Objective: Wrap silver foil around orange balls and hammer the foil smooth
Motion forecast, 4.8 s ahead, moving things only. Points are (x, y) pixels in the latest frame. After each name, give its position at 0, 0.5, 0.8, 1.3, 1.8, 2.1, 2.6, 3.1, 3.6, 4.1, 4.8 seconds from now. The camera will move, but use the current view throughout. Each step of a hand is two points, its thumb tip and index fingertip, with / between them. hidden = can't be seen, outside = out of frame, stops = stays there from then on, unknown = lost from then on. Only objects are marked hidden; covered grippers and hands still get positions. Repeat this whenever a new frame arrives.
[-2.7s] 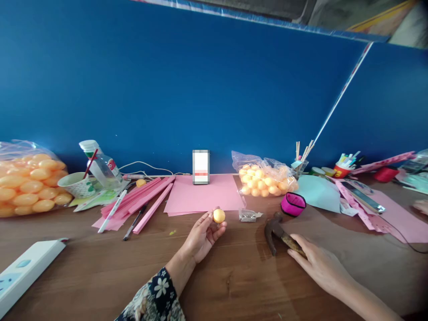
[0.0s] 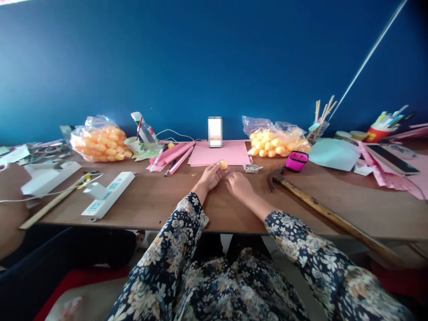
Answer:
right hand: (227, 182)/(227, 181) (226, 182)/(225, 180) (227, 181)/(225, 180) (224, 173)/(223, 176) (227, 169)/(227, 173) (226, 170)/(228, 174) (227, 169)/(229, 163) (228, 166)/(228, 161) (228, 163)/(225, 161) stops

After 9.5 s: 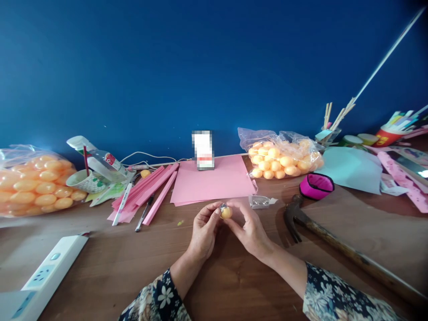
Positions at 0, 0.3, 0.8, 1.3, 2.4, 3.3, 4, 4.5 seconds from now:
right hand: (228, 218)/(227, 206) (227, 216)/(226, 202) (229, 216)/(229, 199) (229, 216)/(228, 202) (232, 211)/(228, 202) (231, 211)/(228, 200) (232, 209)/(227, 200) (234, 207)/(228, 201)

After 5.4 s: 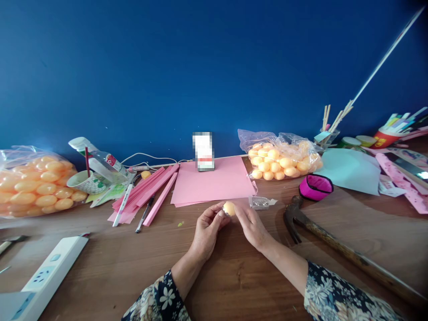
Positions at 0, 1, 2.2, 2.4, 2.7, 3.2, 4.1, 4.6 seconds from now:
right hand: (236, 206)/(226, 203) (233, 209)/(227, 203) (229, 215)/(225, 202) (226, 217)/(226, 203) stops

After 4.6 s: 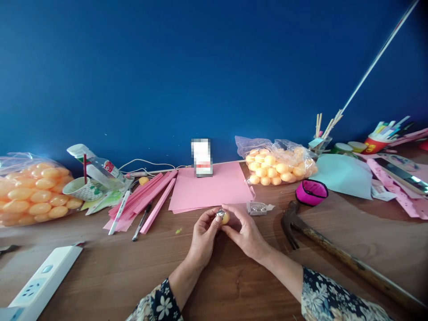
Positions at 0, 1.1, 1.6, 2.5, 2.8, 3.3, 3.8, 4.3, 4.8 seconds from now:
right hand: (225, 225)/(223, 206) (223, 225)/(224, 206) (225, 223)/(224, 210) (262, 202)/(261, 205) (257, 207)/(254, 209) (256, 209)/(254, 212) (257, 206)/(258, 212) (258, 204)/(251, 203) (255, 200)/(249, 201)

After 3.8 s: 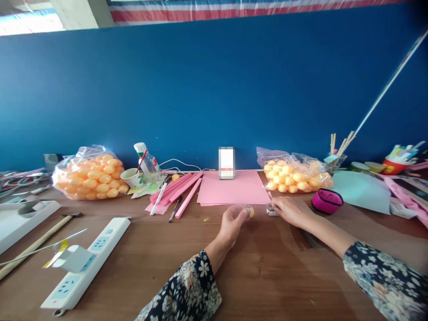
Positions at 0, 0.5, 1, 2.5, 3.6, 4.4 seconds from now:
claw hammer with long wooden handle: (310, 239) (310, 239) (310, 239) (310, 239) (310, 239) (331, 234)
right hand: (276, 206)/(278, 211) (277, 203)/(271, 203) (275, 200)/(269, 201) (296, 231)/(291, 234) (383, 242)/(366, 233) (332, 237)/(333, 232)

